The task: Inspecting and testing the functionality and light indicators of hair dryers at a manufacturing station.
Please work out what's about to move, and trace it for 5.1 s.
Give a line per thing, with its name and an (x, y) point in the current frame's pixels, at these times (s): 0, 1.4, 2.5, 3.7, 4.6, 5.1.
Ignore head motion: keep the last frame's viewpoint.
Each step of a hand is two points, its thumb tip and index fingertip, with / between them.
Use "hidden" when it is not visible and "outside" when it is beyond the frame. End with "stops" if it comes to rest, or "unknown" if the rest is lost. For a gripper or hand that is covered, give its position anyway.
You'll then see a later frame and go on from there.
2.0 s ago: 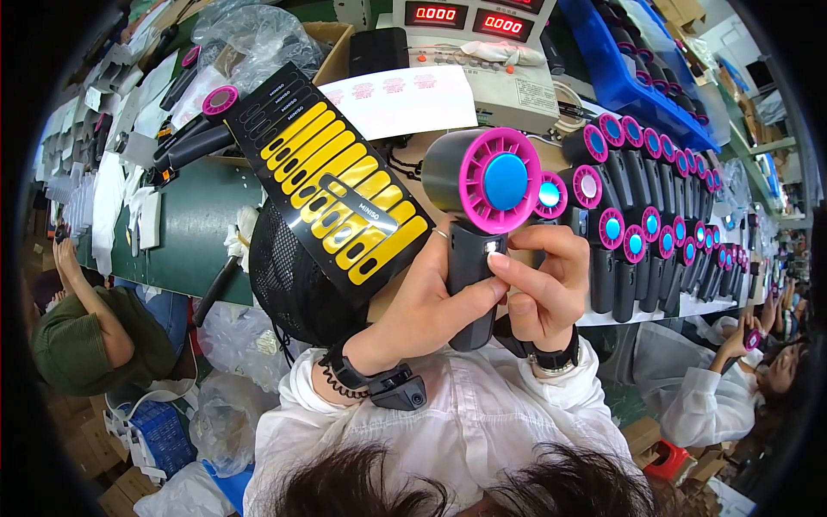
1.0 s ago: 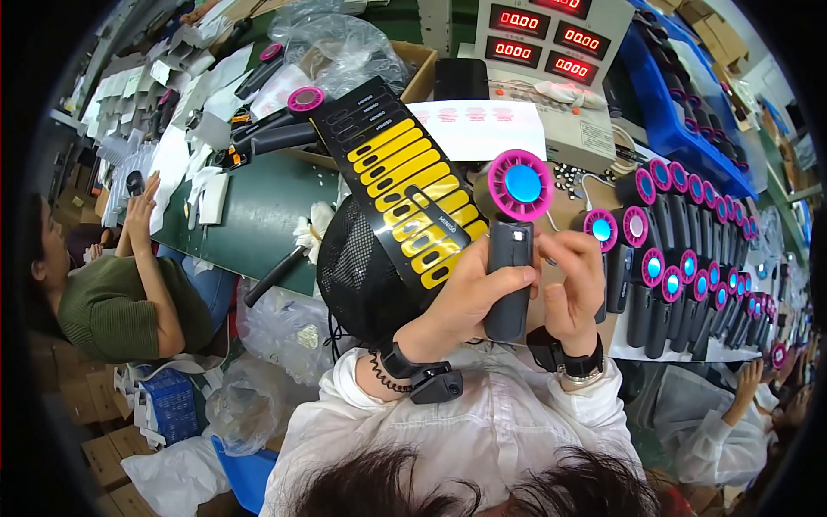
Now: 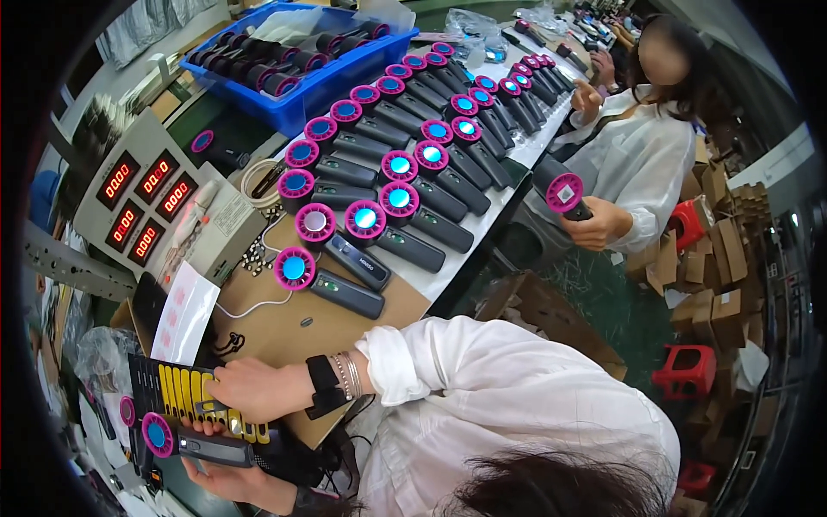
black and pink mini hair dryer: (191, 445) (194, 437) (224, 377) (224, 375) (221, 381) (220, 382)
black MINISO panel sticker: (212, 406) hidden (261, 355) (242, 380) (244, 388) (243, 388)
left hand: (183, 452)/(185, 417) (187, 451)/(188, 416) (252, 366)/(223, 347) (204, 398)/(218, 347) (205, 403)/(218, 352) (205, 406)/(217, 350)
right hand: (246, 404)/(227, 389) (252, 380)/(230, 356) (307, 364)/(281, 354) (296, 384)/(263, 380) (295, 392)/(260, 389) (294, 393)/(259, 390)

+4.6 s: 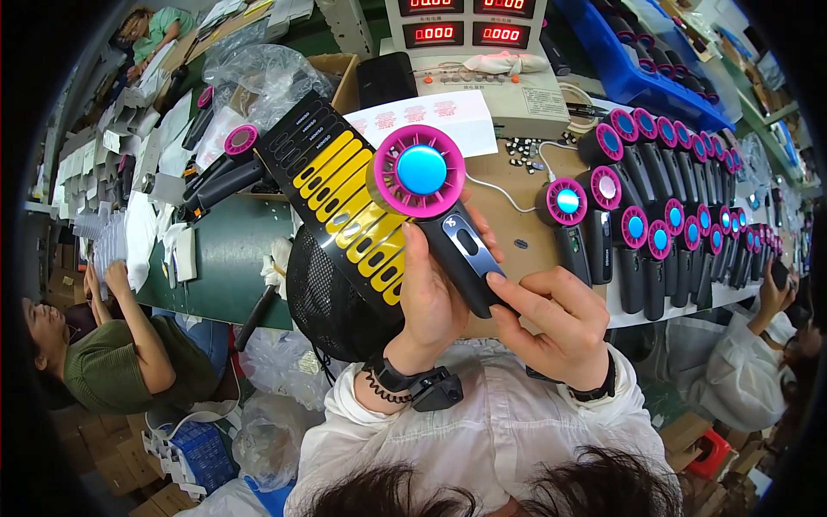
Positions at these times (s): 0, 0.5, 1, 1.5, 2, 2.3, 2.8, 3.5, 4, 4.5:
black and pink mini hair dryer: (442, 221) (441, 222) (440, 222) (437, 223) (435, 224) (433, 225) (429, 224) (428, 229) (424, 229) (423, 234)
black MINISO panel sticker: (476, 256) (474, 256) (471, 254) (468, 253) (466, 254) (463, 258) (459, 262) (460, 268) (456, 267) (452, 273)
right hand: (507, 305)/(500, 277) (505, 304)/(498, 277) (504, 303)/(499, 278) (504, 302)/(496, 279) (500, 304)/(491, 280) (496, 305)/(489, 285) (497, 309)/(485, 289) (492, 312)/(483, 291) (486, 312)/(481, 281) (482, 312)/(473, 264)

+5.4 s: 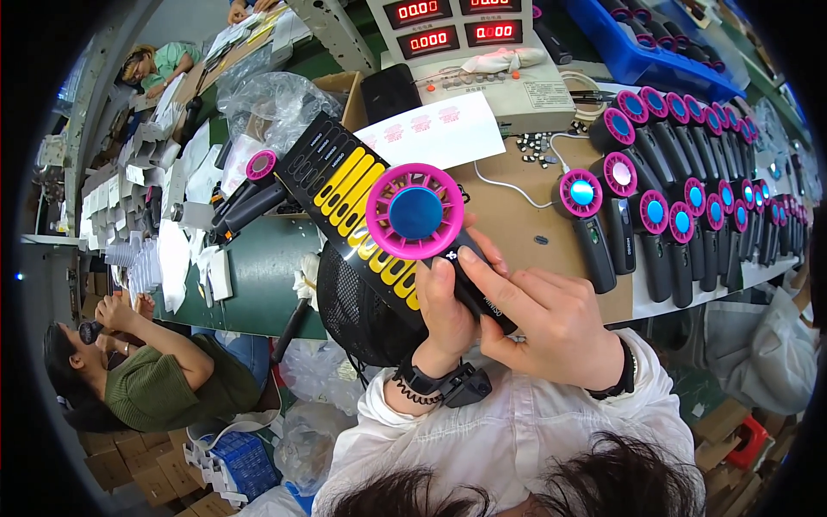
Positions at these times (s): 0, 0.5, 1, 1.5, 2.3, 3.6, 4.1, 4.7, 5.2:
black and pink mini hair dryer: (443, 248) (448, 237) (439, 238) (439, 238) (442, 236) (448, 229) (462, 224) (451, 226) (454, 231)
black MINISO panel sticker: (472, 286) (475, 272) (468, 272) (465, 274) (467, 268) (473, 261) (483, 258) (471, 252) (465, 265)
left hand: (438, 259)/(468, 218) (439, 241)/(463, 212) (432, 239)/(464, 209) (446, 251)/(460, 210) (459, 278)/(468, 209) (472, 269)/(463, 201) (487, 296)/(481, 200) (473, 286)/(472, 194) (453, 297)/(479, 200)
right hand: (500, 311)/(469, 251) (500, 308)/(477, 248) (498, 308)/(484, 268) (497, 308)/(479, 271) (496, 315)/(484, 282) (494, 307)/(500, 279) (499, 304)/(517, 294) (505, 323)/(531, 297) (530, 324)/(544, 291)

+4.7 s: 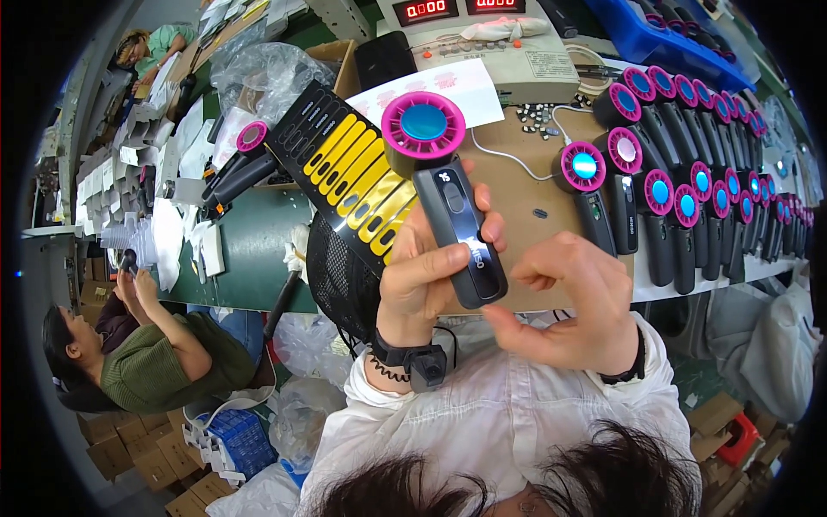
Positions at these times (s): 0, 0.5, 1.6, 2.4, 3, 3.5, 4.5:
black and pink mini hair dryer: (443, 193) (446, 198) (469, 217) (475, 217) (479, 220) (481, 219) (493, 226)
black MINISO panel sticker: (464, 221) (458, 235) (471, 270) (474, 273) (476, 273) (479, 273) (484, 278)
left hand: (465, 258)/(466, 160) (443, 269)/(474, 166) (428, 301)/(496, 194) (429, 306)/(504, 201) (430, 303)/(517, 208) (437, 301)/(521, 209) (442, 294)/(527, 219)
right hand: (499, 299)/(528, 272) (526, 301)/(542, 266) (506, 297)/(483, 252) (514, 294)/(487, 254) (531, 271)/(493, 243) (530, 276)/(497, 243) (527, 298)/(514, 245)

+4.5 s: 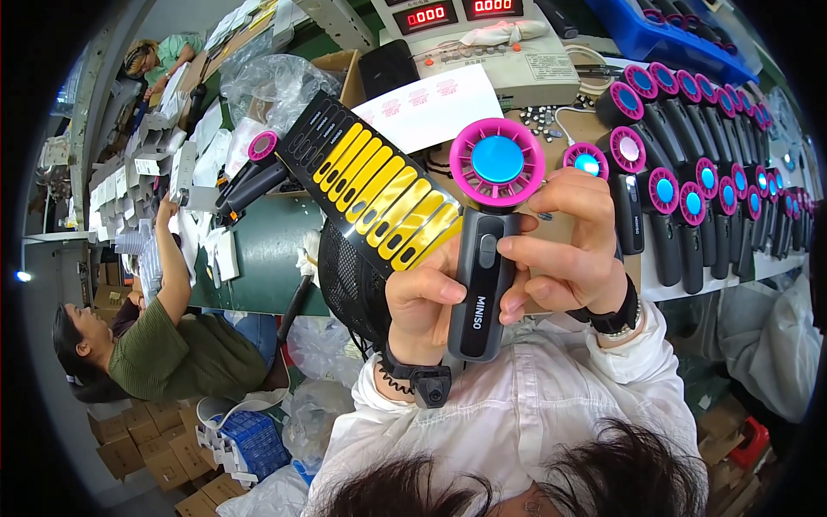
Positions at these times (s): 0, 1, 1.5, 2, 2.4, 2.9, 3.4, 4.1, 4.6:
black and pink mini hair dryer: (491, 229) (494, 231) (504, 236) (506, 239) (508, 237) (509, 240) stops
black MINISO panel sticker: (483, 279) (485, 281) (492, 287) (495, 289) (497, 288) (499, 291) (501, 294) (507, 294) (510, 286)
left hand: (442, 295)/(526, 221) (439, 293)/(516, 239) (444, 293)/(532, 233) (448, 300)/(537, 235) (451, 299)/(540, 233) (449, 302)/(535, 246) (455, 303)/(530, 250) (464, 312)/(528, 229) (468, 301)/(534, 235)
right hand: (524, 298)/(511, 246) (523, 309)/(506, 270) (530, 306)/(516, 266) (534, 302)/(520, 266) (540, 297)/(522, 264) (535, 309)/(520, 280) (531, 321)/(519, 298) (524, 329)/(531, 309) (531, 332)/(539, 302)

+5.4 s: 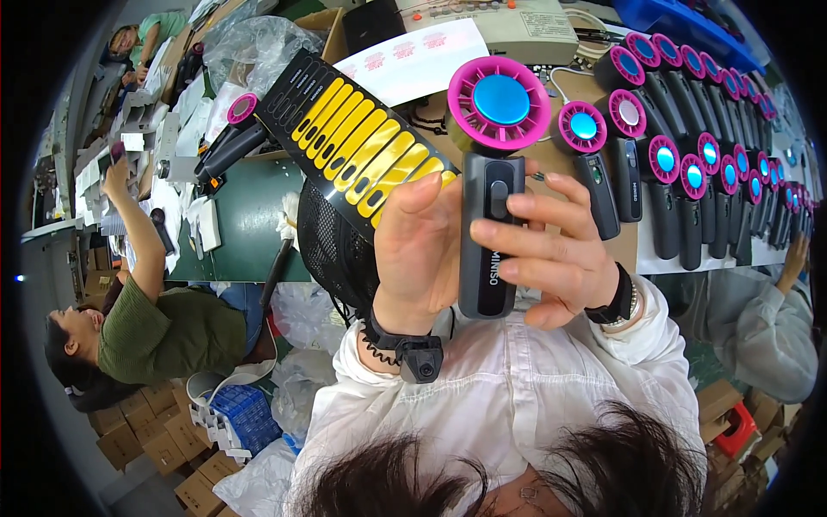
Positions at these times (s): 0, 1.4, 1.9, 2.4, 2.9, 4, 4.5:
black and pink mini hair dryer: (495, 178) (490, 174) (488, 176) (483, 169) stops
black MINISO panel sticker: (496, 225) (502, 205) (500, 198) (495, 226) (492, 224) (492, 214) (488, 227)
left hand: (424, 169)/(518, 157) (492, 248)/(504, 158) (492, 254)/(486, 147) (480, 227)/(504, 156) (481, 186)/(483, 130) (466, 176)/(478, 144) (505, 196)/(508, 161)
right hand: (533, 328)/(509, 268) (504, 221)/(541, 87) unknown

